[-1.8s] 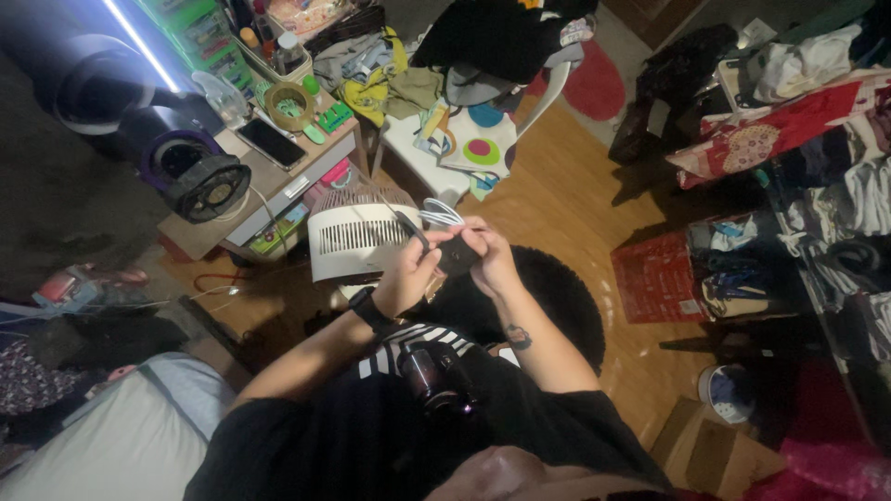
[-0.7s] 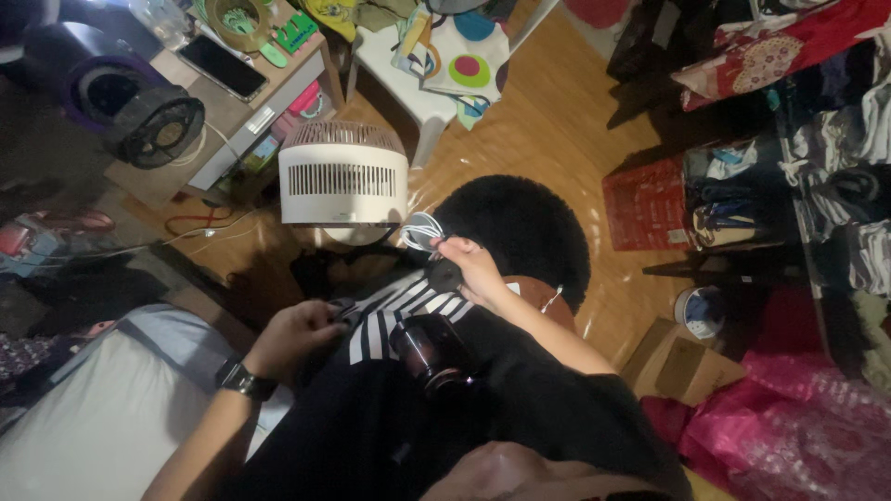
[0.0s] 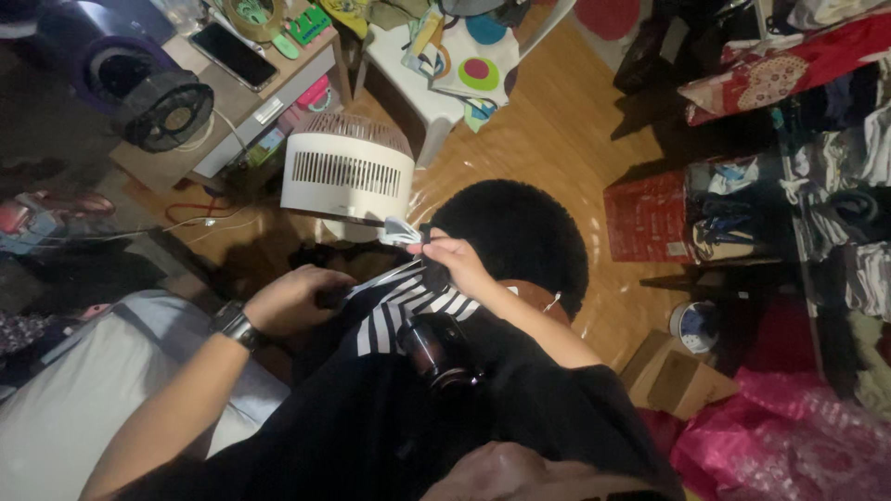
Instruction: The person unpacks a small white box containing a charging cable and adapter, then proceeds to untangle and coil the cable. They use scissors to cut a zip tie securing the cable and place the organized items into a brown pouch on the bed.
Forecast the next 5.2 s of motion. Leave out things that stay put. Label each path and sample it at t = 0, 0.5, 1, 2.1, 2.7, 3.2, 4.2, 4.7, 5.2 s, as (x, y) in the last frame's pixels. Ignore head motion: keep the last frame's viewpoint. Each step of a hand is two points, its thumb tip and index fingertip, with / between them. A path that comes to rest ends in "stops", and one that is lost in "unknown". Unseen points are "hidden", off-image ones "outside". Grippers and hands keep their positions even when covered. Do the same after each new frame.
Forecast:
black-handled scissors: (365, 285) (377, 277) (388, 280) (405, 261) (412, 263) (386, 270) (293, 355) (292, 388) (301, 390)
white charging cable with round puck: (401, 232) (390, 253) (384, 254) (399, 225) (398, 229) (365, 243) (261, 323) (256, 353) (274, 349)
black roll of hook-and-loop tape: (434, 276) (433, 283) hidden (453, 256) (454, 257) (425, 261) (336, 346) (329, 386) (340, 391)
left hand: (335, 311)/(352, 283) (336, 300)/(362, 272) (350, 304)/(384, 272) (378, 291)/(405, 259) (394, 292)/(410, 268) (377, 302)/(391, 269) (280, 394)/(273, 342) (280, 418)/(280, 372) (292, 422)/(296, 370)
right hand: (427, 248)/(413, 248) (422, 257)/(408, 262) (423, 257)/(406, 267) (438, 221)/(425, 235) (433, 226)/(425, 239) (397, 233)/(392, 248) (298, 315)/(292, 324) (293, 355)/(286, 363) (307, 358)/(302, 362)

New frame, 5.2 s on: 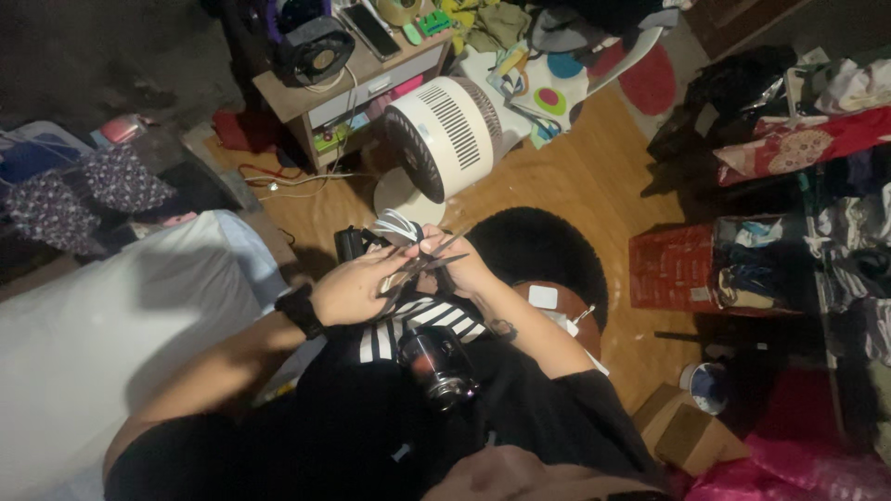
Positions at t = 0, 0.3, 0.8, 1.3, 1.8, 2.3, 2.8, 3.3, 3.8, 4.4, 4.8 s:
black-handled scissors: (415, 267) (427, 249) (473, 187) (426, 139) outside hidden hidden hidden hidden hidden hidden
white charging cable with round puck: (397, 228) (411, 211) (453, 161) (559, 99) (582, 106) (567, 102) (561, 119) (569, 85) (575, 82) (595, 94) (612, 138)
black roll of hook-and-loop tape: (444, 280) (453, 263) (491, 207) (579, 152) (587, 149) (571, 141) (562, 155) (561, 124) (562, 118) (578, 137) (600, 189)
short black hook-and-loop strip: hidden hidden hidden hidden hidden hidden hidden (578, 100) (583, 96) (603, 112) (624, 158)
left hand: (399, 296)/(415, 248) (412, 279)/(427, 231) (458, 223)/(471, 174) (434, 138)/(440, 124) outside outside outside outside outside outside (539, 163)/(544, 158)
right hand: (424, 242)/(415, 247) (435, 227)/(430, 229) (477, 172)/(467, 178) (581, 121)/(566, 127) (597, 125)/(581, 129) (580, 119)/(565, 122) (571, 136)/(558, 137) (575, 103)/(560, 105) (580, 99)/(565, 100) (593, 116)/(582, 115) (614, 165)/(603, 162)

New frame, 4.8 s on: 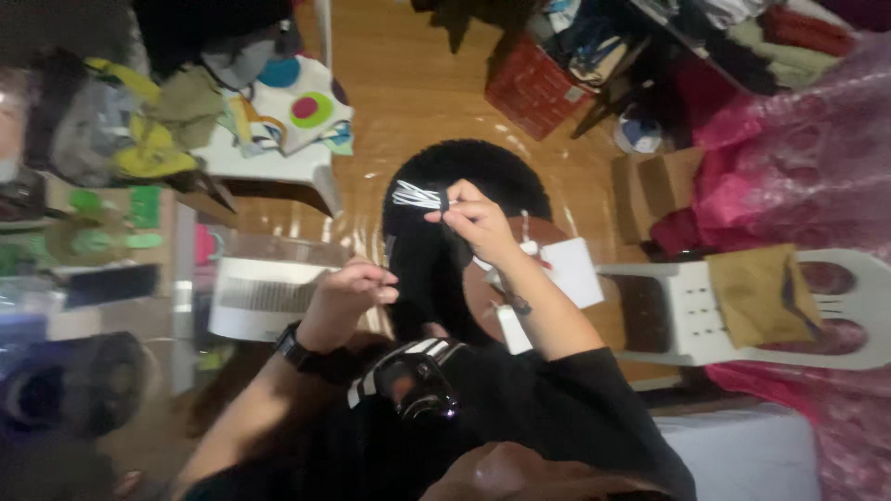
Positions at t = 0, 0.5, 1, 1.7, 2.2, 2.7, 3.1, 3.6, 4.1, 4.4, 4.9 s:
white charging cable with round puck: (418, 196) (500, 234) (503, 261) (498, 281) (501, 291) (500, 279) (497, 278) (493, 268) (485, 214) (450, 188) (400, 169)
black roll of hook-and-loop tape: (458, 248) (543, 280) (557, 304) (556, 320) (558, 328) (556, 316) (552, 316) (548, 309) (532, 251) (500, 224) (445, 208)
small white cable tie: hidden (506, 315) (535, 320) hidden hidden hidden hidden hidden (342, 291) (107, 270) hidden
short black hook-and-loop strip: (444, 200) (526, 235) (532, 259) (527, 278) (529, 287) (530, 275) (526, 274) (522, 265) hidden hidden hidden
left hand: (395, 293)/(394, 286) (504, 326)/(504, 304) (525, 344)/(527, 311) (529, 358)/(534, 320) (523, 362)/(534, 328) (523, 344)/(528, 324) (529, 348)/(532, 319) (530, 345)/(531, 312) (341, 285)/(332, 271) (136, 280)/(135, 266) (40, 221)/(53, 225)
right hand: (445, 218)/(434, 219) (529, 252)/(512, 251) (541, 274)/(521, 277) (538, 292)/(517, 295) (539, 304)/(520, 305) (538, 290)/(519, 293) (534, 290)/(515, 292) (531, 279)/(512, 282) (523, 220)/(509, 224) (490, 189)/(478, 195) (434, 173)/(425, 181)

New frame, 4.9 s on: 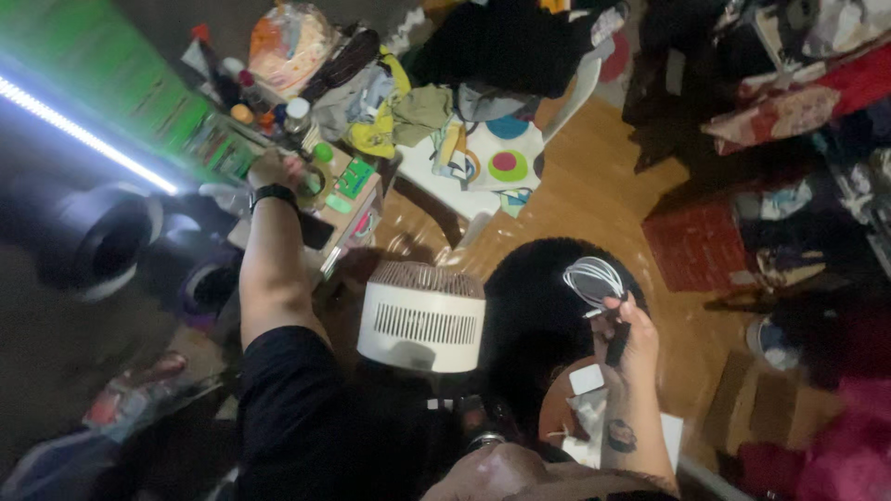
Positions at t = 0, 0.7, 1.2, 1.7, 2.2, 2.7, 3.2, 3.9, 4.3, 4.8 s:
white charging cable with round puck: (593, 281) (647, 321) (802, 439) outside outside outside outside outside outside outside
black roll of hook-and-loop tape: (617, 342) (654, 388) outside outside outside outside outside hidden hidden hidden
small white cable tie: hidden hidden hidden (455, 493) outside outside outside outside stops
left hand: (278, 145)/(281, 151) (266, 131)/(273, 145) (380, 281)/(378, 285) outside/(447, 499) outside outside outside outside outside outside
right hand: (626, 306)/(611, 305) (672, 358)/(658, 352) (829, 486)/(803, 472) outside outside outside outside outside outside outside

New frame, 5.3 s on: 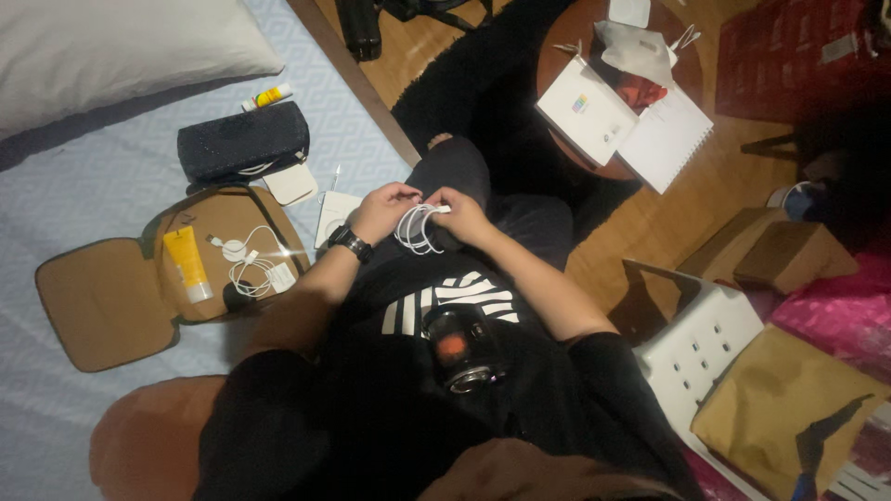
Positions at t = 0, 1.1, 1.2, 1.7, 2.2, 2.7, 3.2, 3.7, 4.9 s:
white charging cable with round puck: (420, 228) (421, 227) (423, 226) (430, 218) (430, 224) (437, 222) (441, 227) (446, 234) (456, 229)
short black hook-and-loop strip: (422, 200) hidden hidden hidden hidden (439, 197) (434, 195) (438, 205) (450, 206)
left hand: (415, 198)/(419, 193) (424, 213)/(420, 207) (423, 212)/(420, 207) (425, 203)/(425, 198) (424, 202)/(422, 196) (422, 202)/(434, 193) (430, 196)/(432, 196) (433, 194)/(431, 193) (443, 202)/(446, 195)
right hand: (428, 217)/(430, 207) (426, 220)/(433, 205) (427, 217)/(433, 203) (439, 203)/(441, 193) (435, 210)/(436, 197) (440, 207)/(448, 199) (448, 214)/(447, 204) (454, 220)/(450, 214) (459, 213)/(464, 205)

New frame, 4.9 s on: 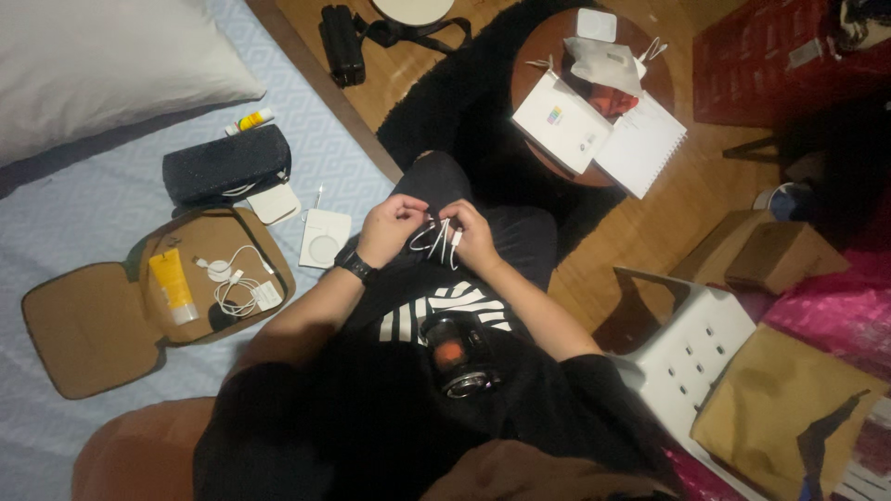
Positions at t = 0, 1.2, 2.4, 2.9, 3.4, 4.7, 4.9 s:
white charging cable with round puck: (436, 241) (440, 237) (440, 232) (418, 227) (428, 225) (443, 244) (443, 248)
black roll of hook-and-loop tape: hidden hidden hidden (479, 212) (556, 192) (557, 132) (557, 132)
short black hook-and-loop strip: (429, 218) (433, 214) (421, 206) (375, 191) (369, 204) (439, 209) (444, 217)
left hand: (422, 215)/(424, 208) (430, 210)/(434, 204) (420, 207)/(421, 196) (369, 190)/(373, 180) (366, 189)/(370, 185) (435, 203)/(436, 197) (436, 210)/(437, 203)
right hand: (438, 225)/(443, 217) (442, 221)/(447, 214) (435, 218)/(439, 210) (466, 214)/(484, 200) (562, 157)/(550, 181) (446, 209)/(446, 205) (447, 211)/(447, 209)

